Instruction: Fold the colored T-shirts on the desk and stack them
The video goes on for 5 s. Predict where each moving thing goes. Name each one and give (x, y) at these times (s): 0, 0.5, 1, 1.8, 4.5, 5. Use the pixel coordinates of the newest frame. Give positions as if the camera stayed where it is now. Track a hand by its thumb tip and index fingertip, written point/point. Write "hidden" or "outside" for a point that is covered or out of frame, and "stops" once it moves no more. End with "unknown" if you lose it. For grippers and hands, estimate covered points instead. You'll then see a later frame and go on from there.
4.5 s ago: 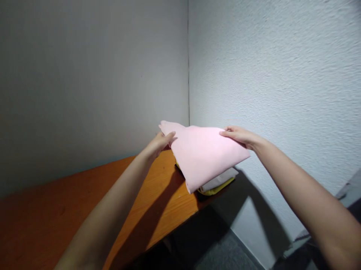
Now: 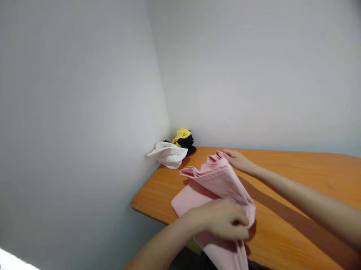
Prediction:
pink T-shirt: (214, 199) (236, 216) (237, 246) outside (286, 216) (299, 222)
left hand: (248, 233)/(234, 228) (248, 238)/(242, 247) (248, 209)/(278, 214) outside (220, 161)/(217, 156) (229, 164)/(221, 157)
right hand: (218, 154)/(218, 161) (288, 215)/(299, 224) outside (341, 264)/outside unknown

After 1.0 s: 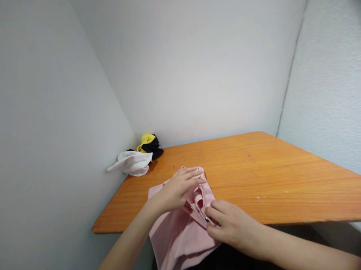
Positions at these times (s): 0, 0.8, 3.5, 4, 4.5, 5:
pink T-shirt: (183, 221) (263, 247) (232, 185) (238, 186) (232, 188) (239, 189)
left hand: (190, 189)/(207, 185) (249, 194)/(244, 202) (183, 156)/(181, 153) (190, 157)/(184, 153) (201, 177)/(197, 168) (227, 208)/(219, 188)
right hand: (211, 230)/(213, 234) (231, 202)/(239, 208) unknown

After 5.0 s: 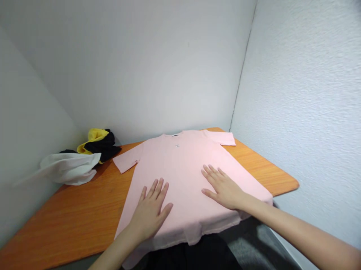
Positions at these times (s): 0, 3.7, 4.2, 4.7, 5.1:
pink T-shirt: (186, 184) (161, 180) (168, 179) (164, 177) (159, 176)
right hand: (202, 193)/(201, 172) (114, 136)/(119, 137) (152, 146)/(155, 142) (151, 151)/(154, 149) (135, 164)/(138, 165)

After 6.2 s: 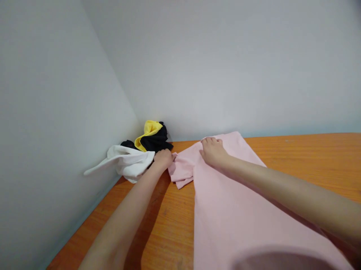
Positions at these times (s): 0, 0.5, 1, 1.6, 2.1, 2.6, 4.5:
pink T-shirt: (234, 199) (242, 219) (267, 229) (258, 233) (259, 235) (255, 233) hidden
left hand: (175, 154)/(169, 155) (187, 130)/(189, 136) (221, 172)/(219, 161) (203, 173)/(202, 175) (210, 180)/(206, 183) (206, 182)/(213, 172) unknown
right hand: (200, 150)/(202, 143) (199, 179)/(208, 159) outside/(223, 240) (229, 172)/(229, 170) (234, 174)/(235, 173) (212, 170)/(208, 157) unknown

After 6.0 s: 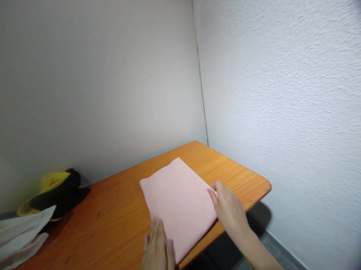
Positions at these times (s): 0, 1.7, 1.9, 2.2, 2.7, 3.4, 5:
pink T-shirt: (180, 202) (219, 163) stops
white T-shirt: (21, 236) (21, 236) (21, 236) (57, 237) (123, 258) (107, 264) (166, 233)
left hand: (172, 234)/(168, 215) (138, 215)/(132, 207) (59, 227)/(52, 220) outside/(0, 249) outside outside unknown

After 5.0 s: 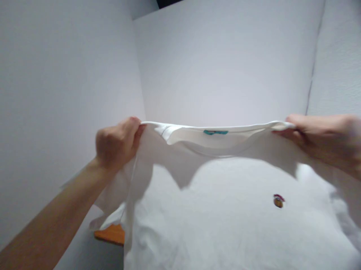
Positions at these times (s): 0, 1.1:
white T-shirt: (220, 206) (206, 194)
left hand: (145, 126)/(139, 126) (181, 162)/(178, 158)
right hand: (273, 130)/(288, 133) (229, 162)/(230, 157)

